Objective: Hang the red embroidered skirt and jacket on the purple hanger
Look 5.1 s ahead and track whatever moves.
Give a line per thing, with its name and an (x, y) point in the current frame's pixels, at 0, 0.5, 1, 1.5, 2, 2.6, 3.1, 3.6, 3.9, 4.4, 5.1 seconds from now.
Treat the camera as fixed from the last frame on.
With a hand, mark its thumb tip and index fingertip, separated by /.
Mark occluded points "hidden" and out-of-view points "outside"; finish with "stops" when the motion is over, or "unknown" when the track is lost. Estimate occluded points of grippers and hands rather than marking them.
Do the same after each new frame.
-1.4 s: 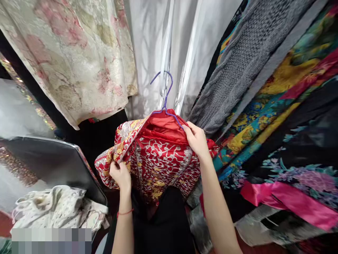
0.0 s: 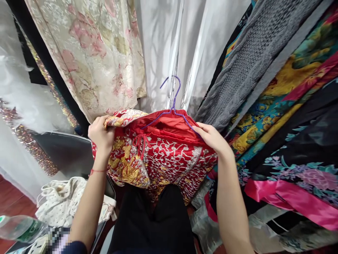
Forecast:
red and gold embroidered jacket: (132, 152) (138, 140) (149, 135) (150, 138) (167, 131) (152, 148) (159, 143) (155, 142) (153, 141) (155, 144) (162, 149)
left hand: (111, 125)/(111, 119) (128, 141)/(119, 140) (131, 122)/(130, 124) (124, 123)/(124, 125) (132, 119)/(133, 121) (184, 145)/(182, 137) (185, 125)/(179, 122) (186, 126)/(181, 121) (186, 127)/(181, 120) (185, 130)/(180, 123) (180, 124)/(185, 118)
right hand: (192, 128)/(194, 134) (209, 131)/(208, 136) (217, 126)/(216, 131) (209, 142)/(211, 150) (231, 137)/(226, 142) (209, 148)/(208, 150) (211, 159)/(209, 158) (213, 157)/(210, 157) (210, 159)/(207, 164) (228, 157)/(225, 158) (178, 162)/(177, 163)

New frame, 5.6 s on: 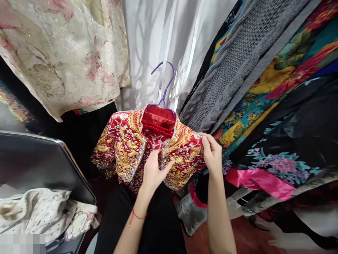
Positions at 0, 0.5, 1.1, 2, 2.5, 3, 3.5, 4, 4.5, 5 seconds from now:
left hand: (172, 160)/(164, 151) (155, 166)/(155, 163) (146, 165)/(144, 165) (154, 181)/(152, 185) (160, 162)/(161, 161) (148, 171)/(148, 172) (138, 176)/(139, 176) (143, 188)/(142, 182) (147, 194)/(148, 194) (150, 195)/(150, 192)
right hand: (204, 136)/(197, 137) (226, 145)/(212, 158) (196, 155)/(203, 162) (173, 128)/(182, 126) (175, 126)/(183, 124) (170, 158)/(177, 153) (158, 179)/(156, 181) (149, 192)/(149, 189) (151, 195)/(152, 199) (151, 199)/(154, 196)

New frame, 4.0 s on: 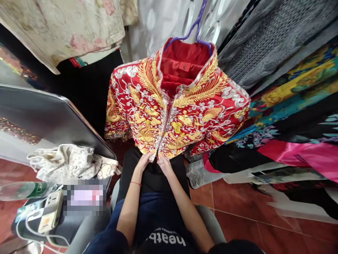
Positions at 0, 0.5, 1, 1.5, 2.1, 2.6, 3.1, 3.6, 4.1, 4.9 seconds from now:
left hand: (155, 151)/(154, 146) (159, 157)/(159, 157) (161, 157)/(161, 155) (159, 156)/(159, 155) (160, 155)/(161, 156) (161, 156)/(161, 156) (162, 157)/(162, 158) (163, 157)/(164, 154) (167, 159)/(163, 153) (162, 157)/(160, 154)
right hand: (160, 155)/(160, 153) (162, 158)/(163, 161) (162, 160)/(164, 158) (161, 158)/(161, 157) (164, 157)/(162, 158) (163, 158)/(163, 160) unknown

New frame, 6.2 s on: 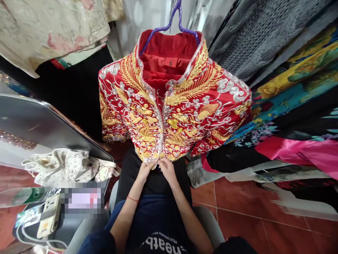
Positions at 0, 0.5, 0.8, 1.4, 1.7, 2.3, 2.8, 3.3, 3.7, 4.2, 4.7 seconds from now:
red and gold embroidered jacket: (166, 106) (166, 107) (165, 107) (162, 110) (162, 110) (162, 115) (162, 115) (158, 108) (153, 108) (150, 111) (157, 110)
left hand: (158, 161)/(157, 157) (157, 160)/(155, 156) (156, 157)/(152, 156) (157, 126)/(160, 124) (160, 127)/(161, 125) (152, 86)/(153, 84) (116, 59)/(119, 64) (118, 61)/(117, 77) (115, 66)/(112, 81) (112, 66)/(112, 82) (113, 75)/(116, 88)
right hand: (158, 160)/(159, 164) (162, 145)/(161, 147) (162, 119)/(158, 122) (154, 119)/(155, 124) (157, 102)/(156, 107) (160, 95)/(164, 109) (219, 83)/(222, 79) (212, 80)/(215, 90) (207, 81)/(209, 89) (206, 79)/(206, 84) (169, 109)/(169, 106)

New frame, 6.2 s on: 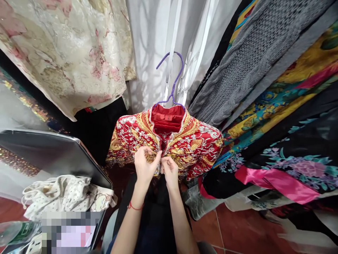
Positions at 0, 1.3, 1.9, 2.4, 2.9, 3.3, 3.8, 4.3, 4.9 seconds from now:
red and gold embroidered jacket: (165, 143) (166, 145) (168, 147) (167, 148) (172, 145) (175, 145) (175, 145) (184, 155) (196, 175)
left hand: (157, 151)/(150, 153) (145, 159)/(141, 170) (131, 160)/(131, 164) (140, 151)/(133, 141) (126, 126)/(121, 108) (123, 120)/(123, 108) (116, 110)/(116, 108) (183, 138)/(190, 125) (187, 142)/(183, 130)
right hand: (162, 159)/(162, 163) (154, 175)/(156, 173) (158, 172)/(160, 177) (186, 128)/(192, 119) (184, 124)/(186, 123) (186, 125)/(187, 125) (185, 124)/(187, 127) (192, 131)/(193, 138) (218, 157)/(217, 165)

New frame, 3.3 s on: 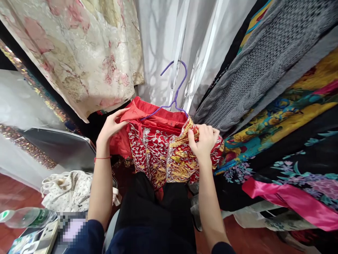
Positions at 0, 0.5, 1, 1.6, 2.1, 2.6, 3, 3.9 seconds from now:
red and gold embroidered jacket: (178, 150) (179, 149) (187, 160) (199, 182) (231, 215) (176, 195) (176, 211) (166, 230)
left hand: (129, 122)/(130, 111) (124, 112)/(124, 110) (185, 143)/(193, 130) (190, 147)/(187, 135) (192, 140)/(191, 131) (165, 193)/(156, 170) (160, 196)/(161, 178) (139, 206)/(139, 192)
right hand: (190, 130)/(192, 130) (190, 128)/(192, 131) (196, 136)/(197, 143) (223, 165)/(222, 173) (314, 233)/(284, 248) (176, 175)/(175, 174) (181, 204)/(176, 199) (230, 240)/(225, 242)

